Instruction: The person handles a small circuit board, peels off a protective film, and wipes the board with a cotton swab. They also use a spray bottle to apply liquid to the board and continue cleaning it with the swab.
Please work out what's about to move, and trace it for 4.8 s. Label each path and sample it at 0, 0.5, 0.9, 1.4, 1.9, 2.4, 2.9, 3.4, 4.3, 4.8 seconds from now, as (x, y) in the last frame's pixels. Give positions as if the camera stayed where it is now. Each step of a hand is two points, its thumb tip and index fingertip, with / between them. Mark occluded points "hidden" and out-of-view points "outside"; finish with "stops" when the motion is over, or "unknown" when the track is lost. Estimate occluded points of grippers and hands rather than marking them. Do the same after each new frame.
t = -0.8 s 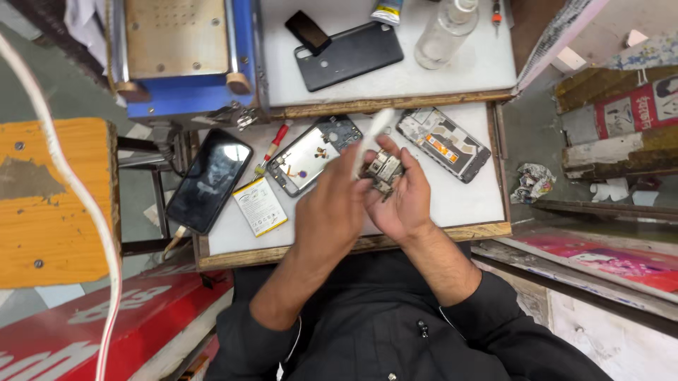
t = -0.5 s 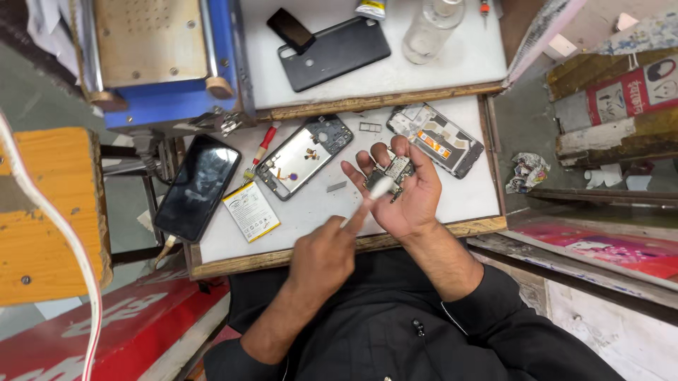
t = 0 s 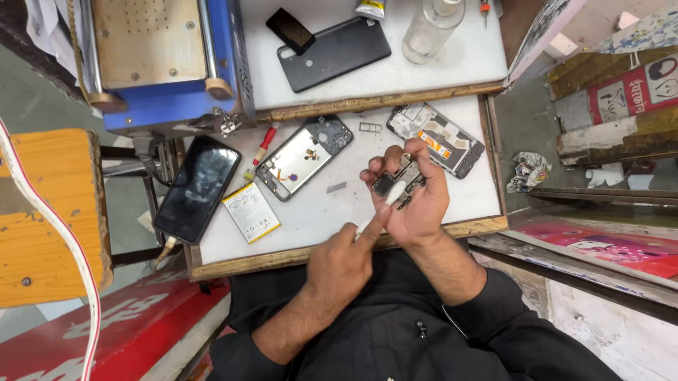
small circuit board: (400, 180) (402, 176) (402, 178) (400, 178) (402, 176) (405, 176) (412, 176) (419, 180) (414, 181) (376, 190)
white toothbrush: (383, 207) (388, 209) (387, 206) (375, 192) (376, 189) (381, 181) (387, 200) (392, 204) (363, 196) (333, 182)
left hand: (358, 237)/(375, 202) (364, 235)/(384, 199) (359, 238)/(370, 218) (351, 234)/(370, 196) (352, 234)/(370, 198) (357, 235)/(376, 195) (362, 238)/(383, 204) (362, 234)/(388, 200) (349, 233)/(361, 199) (364, 207)/(355, 185)
right hand: (424, 156)/(411, 151) (430, 150)/(420, 129) (427, 153)/(419, 130) (419, 150)/(409, 127) (423, 147)/(411, 125) (428, 147)/(416, 127) (435, 148)/(425, 132) (443, 157)/(432, 143) (439, 152)/(430, 141) (409, 173)/(386, 157)

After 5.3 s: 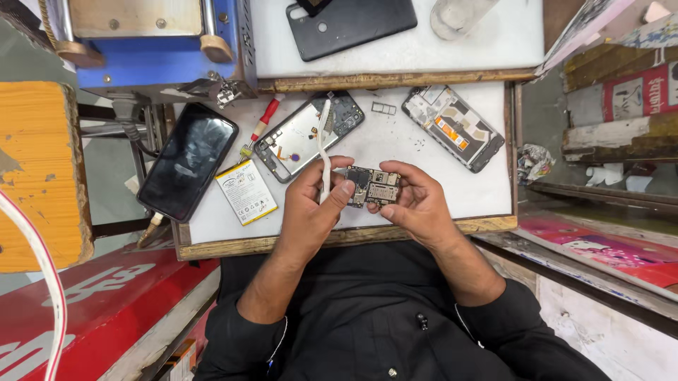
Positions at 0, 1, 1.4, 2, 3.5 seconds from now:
small circuit board: (372, 186) (398, 164) (409, 161) (415, 160) (390, 208)
white toothbrush: (324, 157) (378, 175) (389, 159) (395, 181) (232, 173)
left hand: (350, 186)/(350, 164) (359, 215)/(365, 170) (379, 221)/(382, 170) (388, 221)/(388, 169) (387, 241)/(366, 184)
right hand: (383, 207)/(381, 166) (410, 158)/(391, 134) (417, 157)/(405, 127) (422, 158)/(414, 124) (412, 191)/(374, 170)

